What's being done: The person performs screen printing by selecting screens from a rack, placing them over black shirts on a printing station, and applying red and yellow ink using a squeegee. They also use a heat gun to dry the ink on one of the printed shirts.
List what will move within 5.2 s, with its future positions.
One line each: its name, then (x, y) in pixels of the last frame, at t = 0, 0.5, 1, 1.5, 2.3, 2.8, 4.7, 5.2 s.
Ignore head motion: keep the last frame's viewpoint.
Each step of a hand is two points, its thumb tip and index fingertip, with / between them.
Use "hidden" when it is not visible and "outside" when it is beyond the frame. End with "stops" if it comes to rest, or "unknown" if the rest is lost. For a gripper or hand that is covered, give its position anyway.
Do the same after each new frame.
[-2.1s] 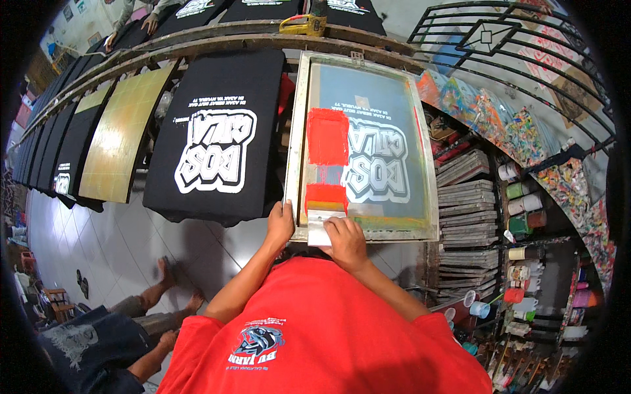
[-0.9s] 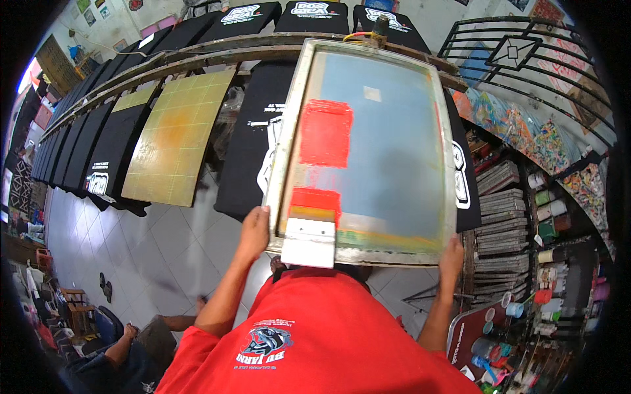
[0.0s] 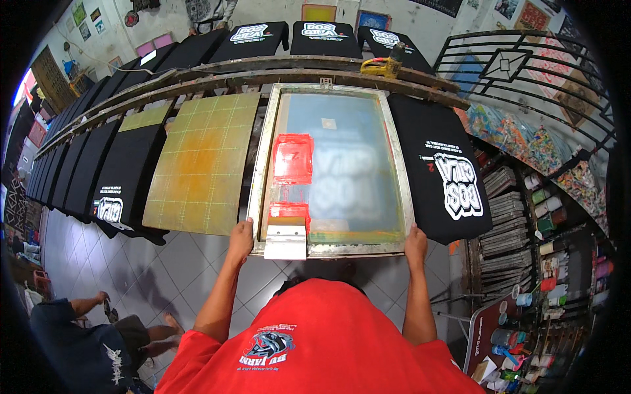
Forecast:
metal squeegee with red ink: (286, 239) (289, 242) (284, 244) (287, 243) (294, 232) (299, 140) (298, 229) (303, 236)
left hand: (248, 218)/(252, 232) (252, 220)/(257, 231) (251, 222)/(256, 234) (248, 225)/(251, 228) (261, 223)/(261, 229) (262, 225)/(261, 231) (263, 222)/(263, 227) (266, 220)/(266, 224)
right hand: (414, 223)/(409, 233) (416, 225)/(411, 231) (412, 226)/(407, 233) (398, 237)/(408, 224) (298, 244)/(293, 229) (300, 139)/(299, 136) (301, 234)/(295, 223) (372, 226)/(399, 213)

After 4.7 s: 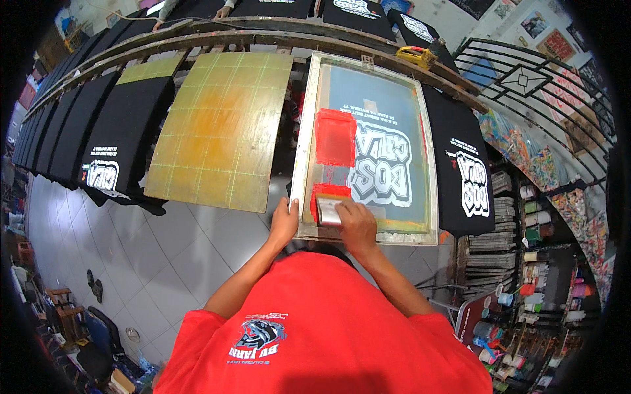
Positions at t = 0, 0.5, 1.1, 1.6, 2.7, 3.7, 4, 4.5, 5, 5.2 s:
screen printing frame with red ink: (369, 145) (368, 146) (367, 146) (294, 120) (217, 99) (223, 104) (223, 104) hidden hidden hidden
metal squeegee with red ink: (331, 210) (334, 217) (332, 213) (236, 210) (166, 164) (155, 165) (155, 165) hidden hidden hidden
left hand: (295, 200)/(291, 204) (297, 197)/(293, 200) (295, 195)/(290, 203) (196, 187)/(198, 188) (149, 149)/(151, 157) (125, 162)/(128, 155) (287, 247)/(292, 245) (300, 251)/(298, 246) (400, 310)/(397, 306) (413, 332)/(410, 326)
right hand: (343, 218)/(339, 208) (405, 216)/(430, 207) (441, 209)/(432, 217) (397, 210)/(385, 211) (293, 159)/(293, 168) (287, 255)/(294, 251) (328, 317)/(331, 313) (335, 383)/(332, 381) (337, 387)/(330, 384) (327, 385)/(320, 380)

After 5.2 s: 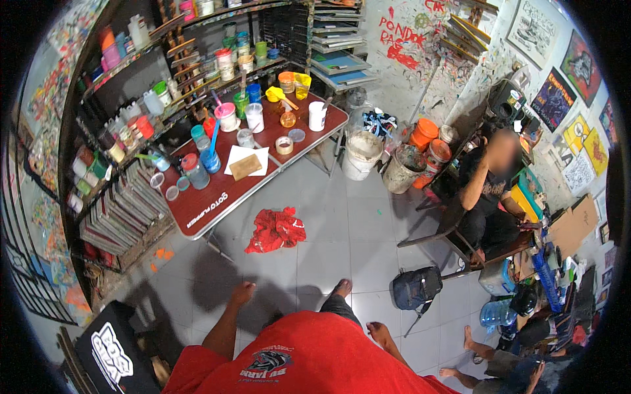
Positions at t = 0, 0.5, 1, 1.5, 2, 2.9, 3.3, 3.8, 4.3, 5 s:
screen printing frame with yellow ink: hidden (333, 34) (333, 34) (333, 34) (333, 34) (333, 35) (339, 36) (356, 36) (368, 47) (370, 57)
metal squeegee with yellow ink: hidden hidden hidden (327, 32) (327, 32) (318, 38) (330, 43) (358, 48) (373, 62) (380, 81)
left hand: (254, 286)/(251, 288) (296, 273)/(290, 276) (341, 136)/(340, 139) (335, 75)/(336, 79) (306, 39)/(304, 47) (308, 41)/(302, 44) (315, 39)/(314, 47) (343, 43)/(342, 53) (353, 58)/(353, 67) (354, 75)/(355, 85)
right hand: (365, 325)/(366, 327) (400, 253)/(402, 252) (377, 154)/(378, 160) (396, 128)/(394, 132) (374, 35)/(373, 39) (355, 29)/(356, 35) (366, 34)/(365, 39) (391, 44)/(391, 49) (420, 64)/(420, 70) (434, 83)/(433, 87)

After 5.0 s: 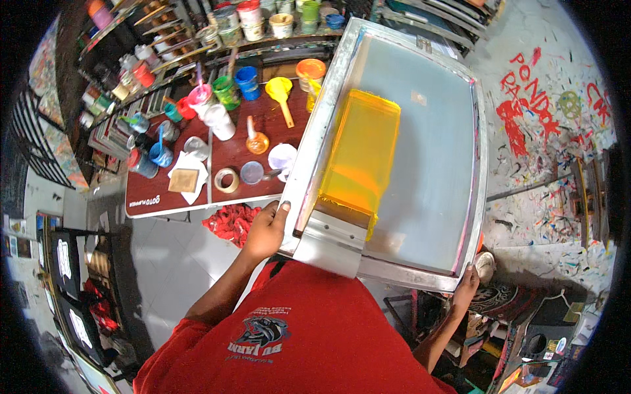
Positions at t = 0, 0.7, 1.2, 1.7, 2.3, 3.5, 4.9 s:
screen printing frame with yellow ink: (399, 153) (117, 222) (83, 300) (69, 299) (58, 265) (60, 261) (62, 261)
metal squeegee with yellow ink: (332, 241) (156, 321) (140, 362) (104, 340) (78, 297) (78, 293) (68, 287)
left hand: (286, 204)/(287, 216) (121, 316)/(132, 315) (136, 380)/(144, 377) (106, 359)/(115, 358) (78, 316)/(85, 317) (80, 311)/(86, 311) (78, 302)/(85, 303)
right hand: (470, 266)/(467, 263) (313, 253)/(321, 239) (132, 233)/(139, 226) (83, 245)/(89, 243) (69, 217)/(75, 215) (70, 212)/(74, 211) (67, 282)/(66, 282)

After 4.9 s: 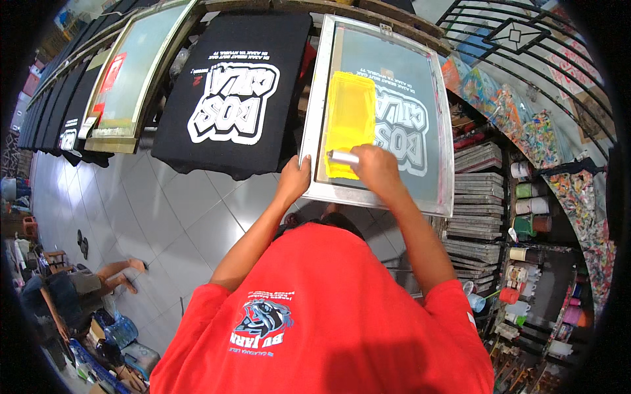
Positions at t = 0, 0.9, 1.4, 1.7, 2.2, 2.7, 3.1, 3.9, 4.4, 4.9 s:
metal squeegee with yellow ink: (344, 158) (344, 180) (390, 140) (403, 130) (371, 74) (352, 82) (353, 120) (354, 79) (355, 132) (344, 187)
left hand: (307, 156)/(302, 163) (309, 159)/(303, 166) (309, 160)/(304, 167) (308, 161)/(303, 168) (306, 164)/(302, 172) (305, 166)/(303, 173) (307, 168)/(304, 177) (307, 165)/(303, 175) (308, 163)/(304, 170) (306, 160)/(302, 169)
right hand: (357, 169)/(356, 156) (357, 187)/(355, 181) (391, 142)/(389, 133) (403, 132)/(402, 125) (382, 84)/(384, 75) (365, 86)/(363, 83) (366, 128)/(357, 118) (368, 85)/(365, 80) (369, 143)/(366, 129) (333, 218)/(349, 185)

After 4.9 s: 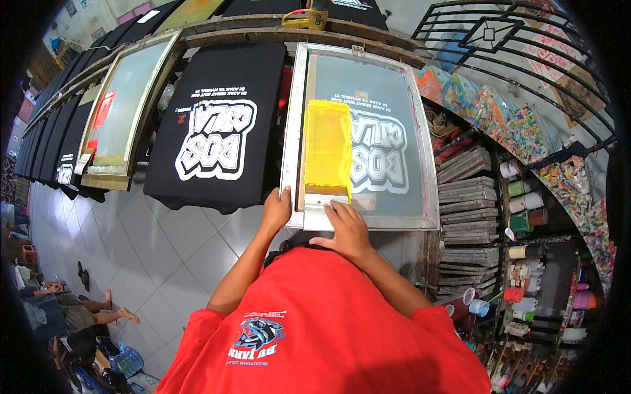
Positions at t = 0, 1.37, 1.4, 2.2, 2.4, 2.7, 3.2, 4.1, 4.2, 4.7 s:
screen printing frame with yellow ink: (360, 133) (209, 129) (209, 130) (214, 122) (215, 124) (218, 123) stops
metal squeegee with yellow ink: (323, 210) (156, 203) (156, 203) (172, 193) (174, 194) (177, 196) (177, 197) (159, 194) (162, 195) (167, 130)
left hand: (287, 187)/(285, 196) (131, 184)/(140, 191) (131, 183)/(140, 191) (143, 175)/(149, 184) (146, 176)/(150, 184) (148, 177)/(154, 184) (151, 178)/(158, 185) (156, 177)/(162, 183) stops
right hand: (316, 240)/(328, 207) (291, 198)/(293, 209) (290, 196)/(292, 208) (297, 187)/(299, 202) (297, 188)/(300, 201) (303, 187)/(304, 199) (299, 187)/(303, 193) (163, 217)/(160, 194) (167, 215)/(162, 194) (172, 134)/(172, 126)

